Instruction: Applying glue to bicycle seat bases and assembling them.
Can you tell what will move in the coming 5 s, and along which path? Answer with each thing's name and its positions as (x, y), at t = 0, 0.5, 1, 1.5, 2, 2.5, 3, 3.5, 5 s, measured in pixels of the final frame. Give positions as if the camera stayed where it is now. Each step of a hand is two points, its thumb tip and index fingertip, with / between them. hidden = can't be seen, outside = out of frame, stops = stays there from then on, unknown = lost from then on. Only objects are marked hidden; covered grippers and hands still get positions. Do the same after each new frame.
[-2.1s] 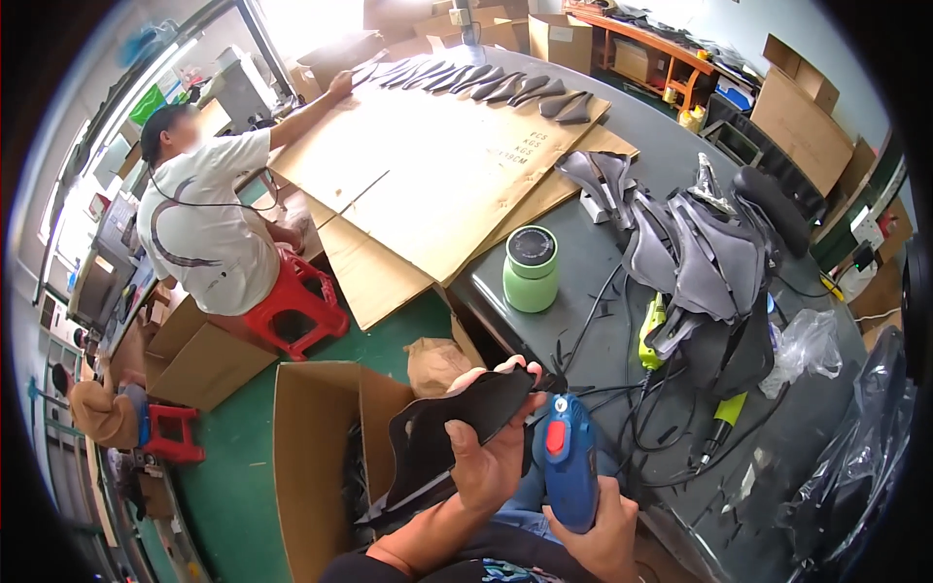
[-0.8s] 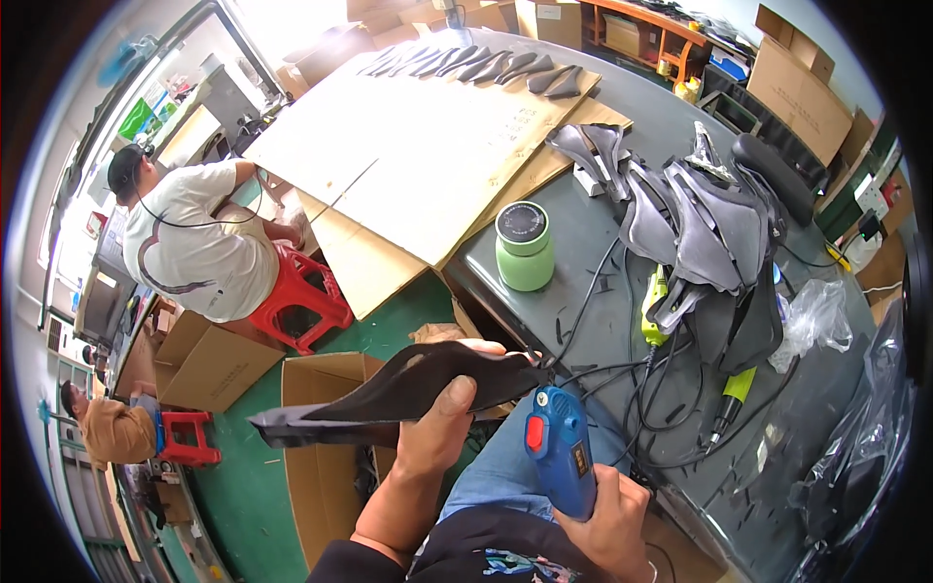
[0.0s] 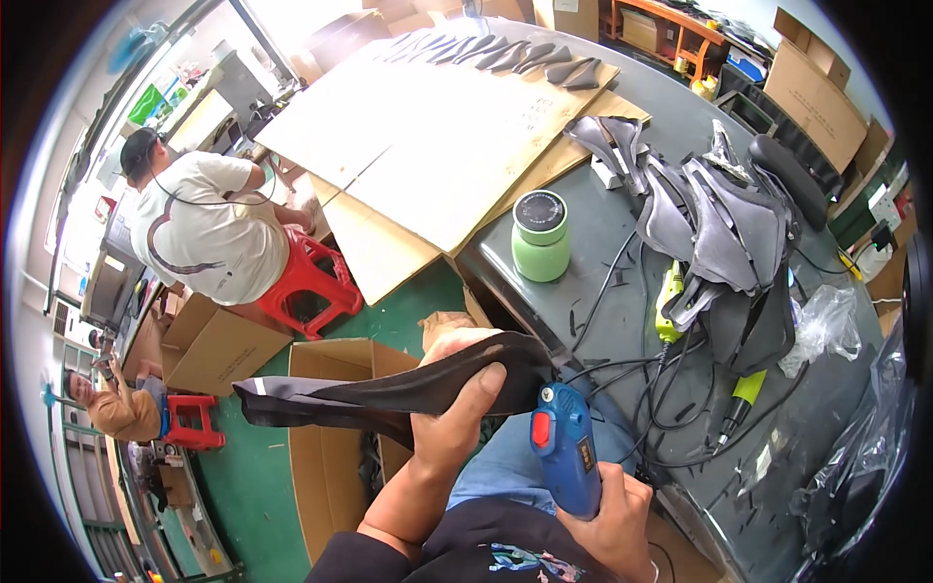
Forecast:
blue electric hot knife tool: (566, 449) (566, 449) (559, 452) (554, 459) (558, 468) (591, 436) (567, 449) (553, 458) (530, 477)
black bicycle seat cover: (408, 391) (409, 394) (390, 299) (473, 322) (482, 406) (479, 394) (440, 411) (438, 418) (362, 369)
left hand: (496, 370)/(495, 335) (514, 380)/(512, 346) (510, 385)/(516, 350) (520, 396)/(533, 366) (546, 404)/(563, 380) (550, 486)/(573, 439) (469, 372)/(474, 343) (486, 393)/(487, 357) (484, 432)/(501, 408)
right hand: (560, 501)/(594, 475) (551, 502)/(589, 477) (559, 502)/(588, 477) (549, 512)/(578, 480) (536, 528)/(573, 497) (551, 503)/(594, 457) (546, 505)/(583, 475) (551, 511)/(579, 477) (545, 529)/(562, 494)

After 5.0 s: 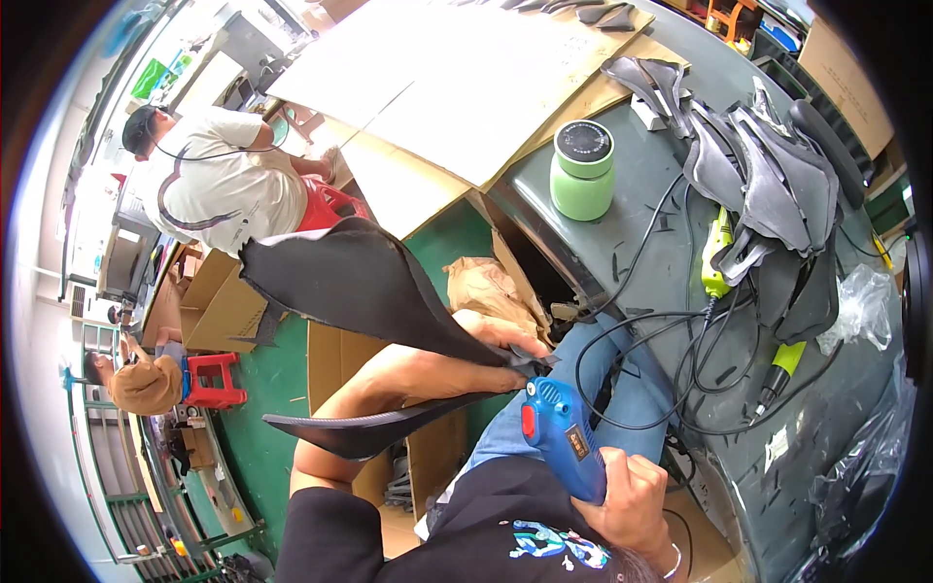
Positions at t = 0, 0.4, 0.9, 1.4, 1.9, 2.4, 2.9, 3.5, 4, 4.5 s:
blue electric hot knife tool: (564, 437) (555, 437) (579, 416) (583, 422) (585, 420) (583, 417) (568, 433) (699, 351) (728, 351) (705, 355)
black bicycle seat cover: (382, 313) (402, 323) (462, 326) (466, 349) (475, 365) (482, 354) (516, 363) (551, 451) (543, 392) (527, 394)
left hand: (520, 386)/(540, 358) (540, 388)/(557, 366) (462, 300)/(454, 253) (501, 335)/(483, 282) (525, 353)/(507, 302) (534, 349)/(539, 306) (543, 385)/(568, 355) (590, 441)/(615, 422) (571, 410)/(599, 382) (572, 426)/(595, 397)
right hand: (577, 495)/(599, 458) (566, 491)/(590, 459) (584, 473)/(608, 441) (569, 477)/(608, 452) (570, 482)/(605, 450) (584, 467)/(615, 444) (571, 489)/(602, 461) (632, 425)/(673, 397) (654, 406)/(698, 390) (640, 416)/(689, 386)

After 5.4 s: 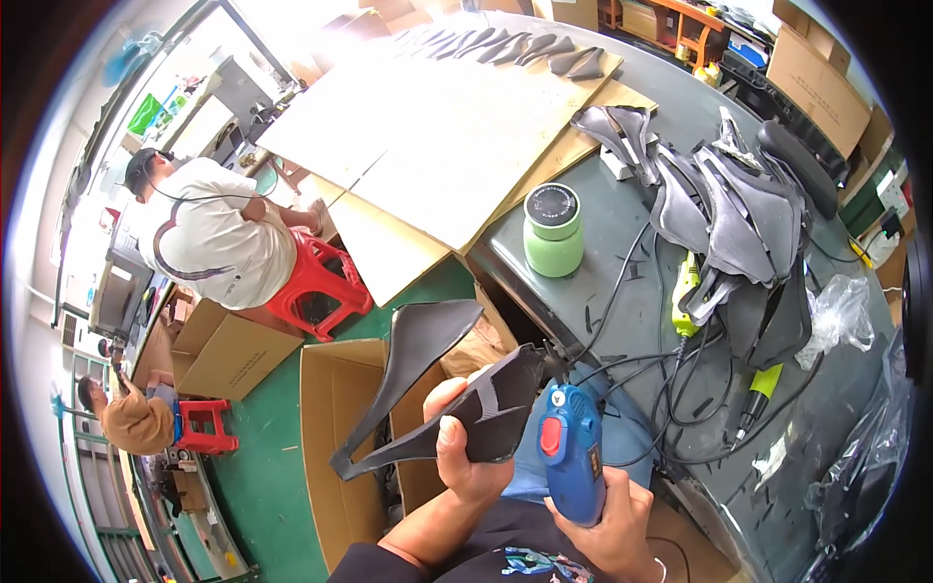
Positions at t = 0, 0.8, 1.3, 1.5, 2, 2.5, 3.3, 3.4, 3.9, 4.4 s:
blue electric hot knife tool: (571, 452) (564, 461) (545, 465) (569, 452) (573, 448) (611, 437) (667, 440) (663, 436) (685, 428) (782, 410)
black bicycle seat cover: (445, 401) (404, 371) (409, 353) (389, 359) (335, 428) hidden hidden hidden hidden hidden
stack of gray and black seat covers: (732, 208) (732, 208) (732, 208) (732, 208) (732, 208) (732, 208) (739, 230) (737, 234) (719, 271) (747, 264)
left hand: (441, 434)/(455, 378) (430, 390)/(466, 360) (483, 408)/(482, 384) (397, 376)/(398, 369) (333, 429)/(337, 428) (497, 394)/(495, 387) (735, 217)/(701, 212) (730, 223)/(703, 233) (718, 243)/(702, 249) (705, 256)/(704, 233)
right hand: (556, 509)/(593, 474) (562, 505)/(595, 477) (556, 507)/(579, 480) (558, 500)/(592, 470) (562, 493)/(590, 470) (582, 485)/(617, 471) (618, 476)/(658, 461) (616, 475)/(658, 458) (634, 463)/(670, 455) (732, 427)/(762, 412)

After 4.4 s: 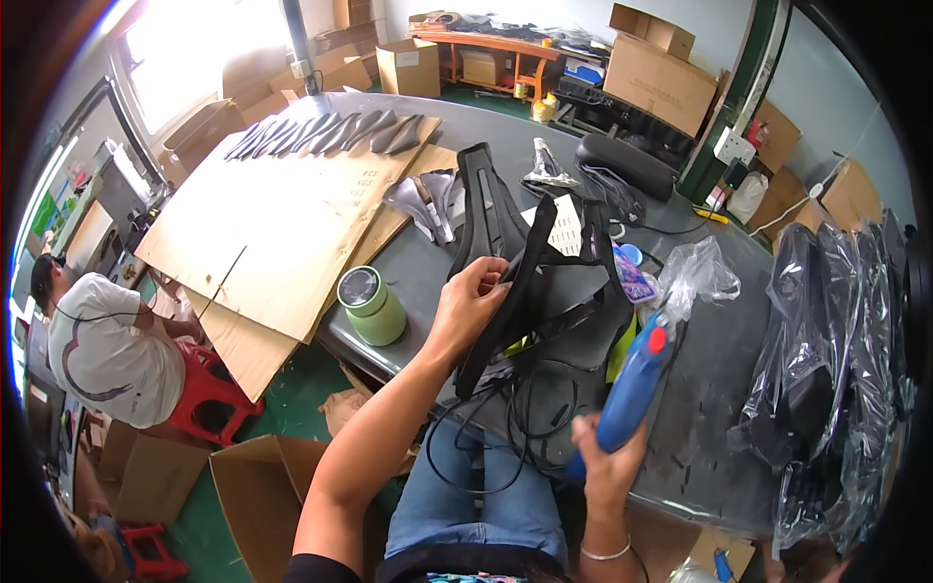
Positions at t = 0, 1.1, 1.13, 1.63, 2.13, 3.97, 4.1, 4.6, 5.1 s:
blue electric hot knife tool: (630, 391) (673, 362) (673, 364) (691, 393) (636, 348) (679, 398) (683, 399) (591, 376) (584, 380)
black bicycle seat cover: (488, 240) (455, 309) (452, 310) (476, 321) (524, 383) (414, 411) (399, 404) (486, 428) (474, 450)
stack of gray and black seat covers: (561, 277) (598, 285) stops
black bicycle seat cover: hidden (576, 366) (577, 366) (581, 401) stops
left hand: (507, 287)/(504, 267) (481, 289)/(481, 279) (475, 289)/(474, 276) (505, 300)/(504, 282) (549, 357)/(546, 332) (416, 398)/(431, 385) (414, 403)/(422, 384) (487, 461)/(522, 462) (442, 447)/(444, 427)
right hand: (579, 424)/(610, 400) (643, 368)/(662, 356) (645, 368)/(664, 357) (678, 375)/(688, 377) (582, 393)/(622, 381) (675, 378)/(677, 380) (678, 385)/(684, 386) (534, 437)/(565, 398) (543, 442)/(569, 401)

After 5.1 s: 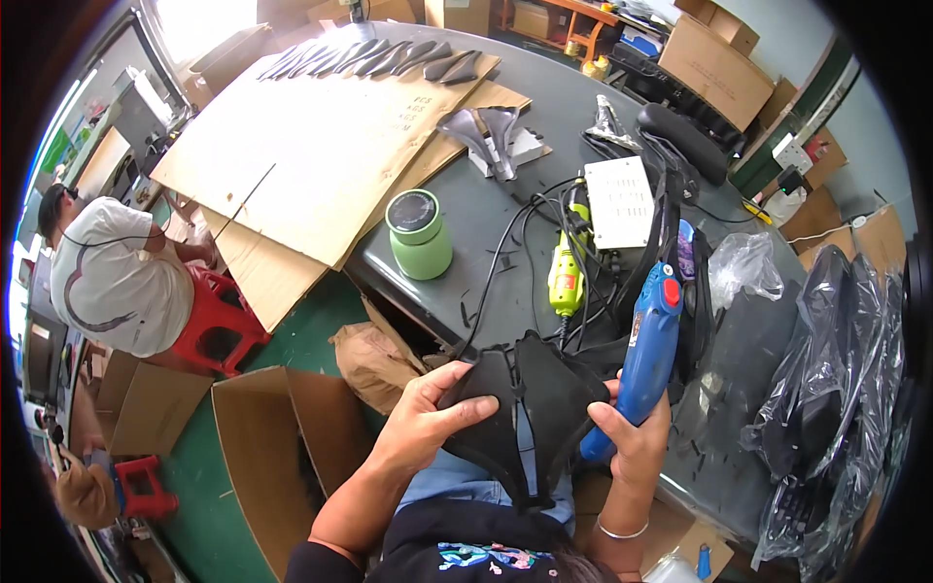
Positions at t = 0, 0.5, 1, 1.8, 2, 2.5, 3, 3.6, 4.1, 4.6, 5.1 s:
blue electric hot knife tool: (646, 350) (502, 417) (468, 442) (539, 362) (544, 350) (562, 340) (487, 442) (476, 452) (487, 448) (479, 453) (480, 452)
black bicycle seat cover: (525, 408) (436, 366) (412, 354) (458, 427) (472, 450) (444, 444) (337, 428) (333, 437) (301, 408) (305, 408) (308, 420)
left hand: (493, 402)/(496, 380) (420, 381)/(423, 357) (399, 390)/(387, 369) (453, 437)/(461, 395) (463, 440)/(478, 408) (468, 447)/(485, 402) (343, 424)/(374, 361) (354, 429)/(376, 369) (339, 394)/(376, 357) (385, 396)/(384, 358) (371, 403)/(361, 366)
right hand: (597, 408)/(624, 369) (488, 471)/(524, 436) (467, 495)/(496, 457) (489, 446)/(533, 403) (500, 433)/(534, 394) (514, 434)/(543, 393) (470, 501)/(506, 458) (472, 504)/(502, 465) (494, 502)/(513, 458) (490, 501)/(507, 459) (486, 501)/(507, 461)

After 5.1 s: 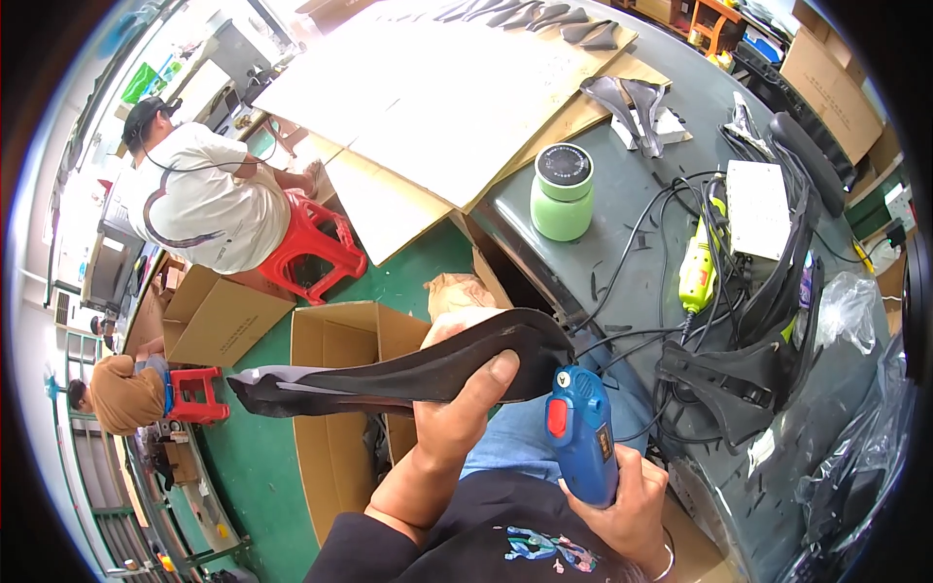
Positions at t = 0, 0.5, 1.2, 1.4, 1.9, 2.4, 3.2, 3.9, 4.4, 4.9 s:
blue electric hot knife tool: (582, 434) (579, 435) (561, 444) (563, 442) (571, 450) (566, 426) (566, 428) (575, 435) (553, 448) (538, 451)
black bicycle seat cover: (423, 367) (415, 370) (424, 278) (461, 317) (484, 365) (483, 336) (424, 395) (372, 349) (353, 304) (393, 326)
left hand: (502, 361)/(498, 318) (510, 373)/(511, 323) (514, 385)/(535, 341) (530, 369)/(545, 333) (566, 389)/(575, 361) (518, 357)/(579, 311) (491, 353)/(485, 315) (489, 366)/(502, 341) (490, 395)/(505, 368) (519, 396)/(541, 363)
right hand: (570, 487)/(608, 450) (561, 490)/(601, 454) (556, 495)/(592, 460) (550, 502)/(586, 465) (540, 519)/(585, 481) (548, 498)/(580, 445) (560, 490)/(593, 447) (574, 494)/(602, 451) (567, 507)/(587, 462) (542, 506)/(571, 466)

